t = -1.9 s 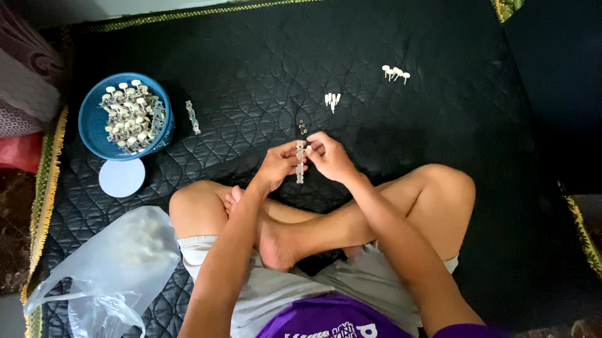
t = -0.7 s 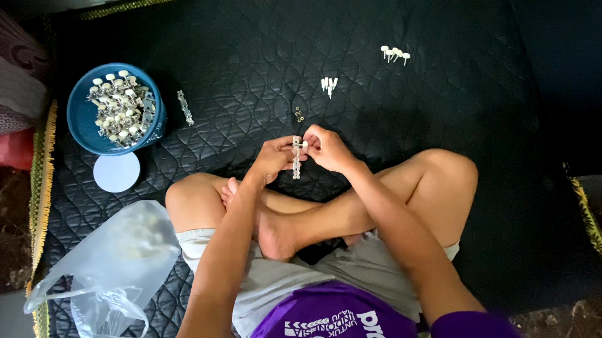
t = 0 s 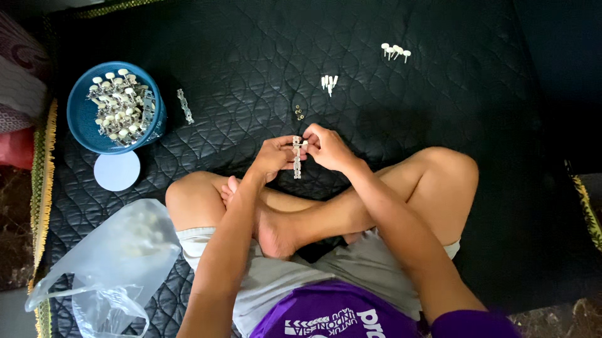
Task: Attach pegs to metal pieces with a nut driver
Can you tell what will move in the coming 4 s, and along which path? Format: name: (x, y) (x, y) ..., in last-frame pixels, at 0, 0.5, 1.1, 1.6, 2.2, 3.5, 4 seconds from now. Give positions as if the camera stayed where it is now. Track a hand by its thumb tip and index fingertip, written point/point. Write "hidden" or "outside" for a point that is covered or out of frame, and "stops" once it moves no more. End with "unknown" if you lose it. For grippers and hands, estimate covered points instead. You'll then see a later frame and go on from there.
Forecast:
metal tuner plate: (297, 157) (297, 157) (298, 158) (296, 153) (292, 146) (295, 136) (285, 125)
white-headed tuning peg: (305, 145) (304, 145) (306, 147) (303, 141) (301, 135) (302, 122) (294, 118)
white-headed tuning peg: (407, 54) (407, 54) (407, 54) (407, 54) (407, 54) (400, 75) (399, 84)
left hand: (298, 151)/(302, 137) (299, 151)/(303, 137) (300, 153)/(303, 139) (298, 146)/(300, 133) (295, 137)/(298, 128) (297, 137)/(294, 119) (284, 126)/(291, 126)
right hand: (305, 148)/(303, 138) (307, 146)/(304, 146) (308, 141)/(306, 144) (306, 144)/(303, 141) (392, 66)/(395, 64) (396, 78)/(404, 72) (399, 88)/(403, 86)

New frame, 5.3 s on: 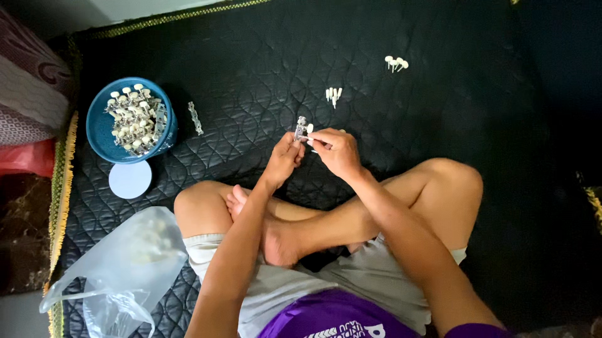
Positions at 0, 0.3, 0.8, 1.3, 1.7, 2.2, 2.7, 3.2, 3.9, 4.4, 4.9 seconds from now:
white-headed tuning peg: (309, 128) (312, 130) (312, 131) (310, 133) (308, 134) (306, 135) (305, 136) (301, 136) (302, 138) (304, 139) (305, 131)
white-headed tuning peg: (309, 140) (308, 143) (308, 145) (306, 148) (305, 149) (301, 149) (301, 151) (296, 151) (299, 154) (301, 153) (303, 145)
left hand: (297, 141)/(305, 141) (300, 144)/(307, 145) (300, 145)/(305, 145) (297, 142)/(300, 147) (297, 143)/(301, 149) (292, 143)/(300, 148) (293, 146)/(301, 151) (288, 147)/(295, 150) (288, 148)/(293, 149) (290, 149)/(295, 148) (293, 144)/(302, 143)
right hand: (314, 141)/(308, 136) (312, 143)/(306, 138) (310, 144)/(305, 142) (309, 146)/(303, 146) (308, 148)/(303, 146) (302, 150)/(299, 148) (302, 151)/(298, 148) (297, 152)/(296, 149) (299, 154)/(297, 152) (305, 152)/(298, 151) (307, 144)/(305, 136)

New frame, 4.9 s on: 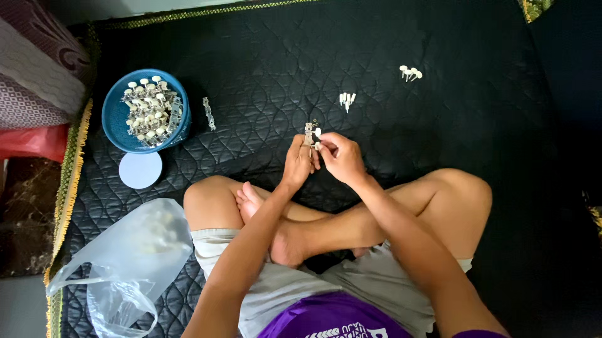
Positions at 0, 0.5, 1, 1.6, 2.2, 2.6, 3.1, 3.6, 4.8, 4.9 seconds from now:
right hand: (320, 146)/(319, 138) (320, 151)/(316, 141) (319, 153)/(316, 145) (321, 149)/(318, 158) (316, 153)/(320, 153) (312, 156)/(315, 143) (319, 151)/(317, 162) (317, 151)/(319, 154) (317, 159)/(318, 151) (318, 157)/(319, 154)

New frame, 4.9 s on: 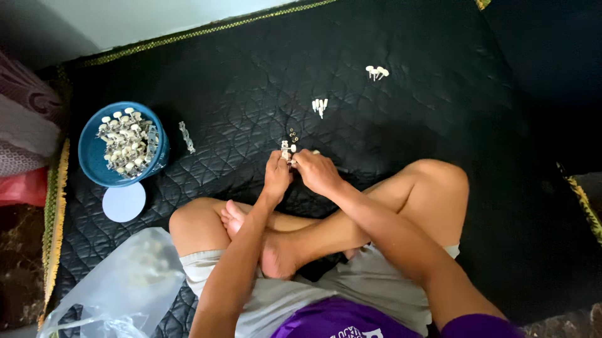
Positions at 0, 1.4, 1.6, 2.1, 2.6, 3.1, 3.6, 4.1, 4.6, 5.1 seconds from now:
metal tuner plate: (284, 154) (284, 156) (285, 156) (284, 155) (279, 147) (285, 150) (283, 148) (295, 153) (304, 153) (304, 155)
white-headed tuning peg: (293, 148) (291, 149) (293, 150) (293, 149) (286, 141) (292, 138) (291, 137) (303, 142) (314, 143) (311, 145)
white-headed tuning peg: (293, 161) (292, 164) (293, 164) (293, 162) (288, 155) (294, 151) (294, 151) (303, 156) (313, 159) (312, 159)
white string roller post: (326, 103) (326, 103) (326, 103) (326, 103) (326, 103) (328, 116) (336, 131) (314, 168) (315, 151) (315, 154)
left hand: (283, 160)/(291, 158) (282, 160)/(289, 161) (282, 162)/(290, 160) (284, 157)/(291, 156) (279, 150)/(285, 149) (289, 155)/(290, 146) (286, 155)/(288, 144) (296, 161)/(296, 150) (305, 162)/(308, 152) (304, 161)/(305, 152)
right hand: (297, 166)/(297, 164) (296, 168)/(294, 165) (296, 164)/(296, 165) (318, 140)/(316, 137) (330, 115)/(324, 102) (331, 119)/(329, 116) (335, 135)/(341, 133) (320, 164)/(316, 156) (309, 162)/(305, 155) (309, 160)/(307, 152)

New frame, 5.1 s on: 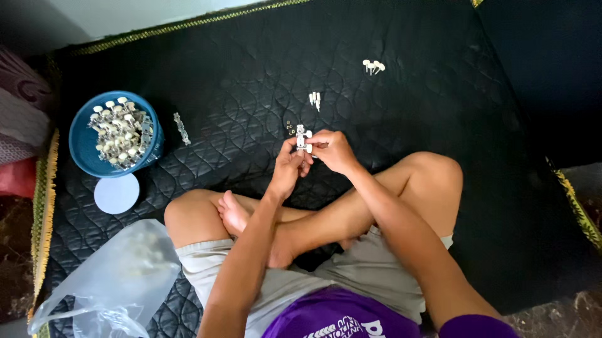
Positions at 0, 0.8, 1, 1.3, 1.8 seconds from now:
metal tuner plate: (301, 144) (305, 151) (308, 157) stops
white-headed tuning peg: (309, 134) (312, 139) (314, 144) stops
white-headed tuning peg: (309, 148) (313, 153) (315, 158) stops
white string roller post: (312, 143) (316, 147) (316, 151) stops
left hand: (301, 150)/(302, 141) (306, 157)/(305, 146) (310, 163)/(317, 157) stops
right hand: (306, 149)/(304, 141) (306, 161)/(304, 153) (312, 159)/(310, 150) (312, 161)/(311, 156) (308, 163)/(311, 160)

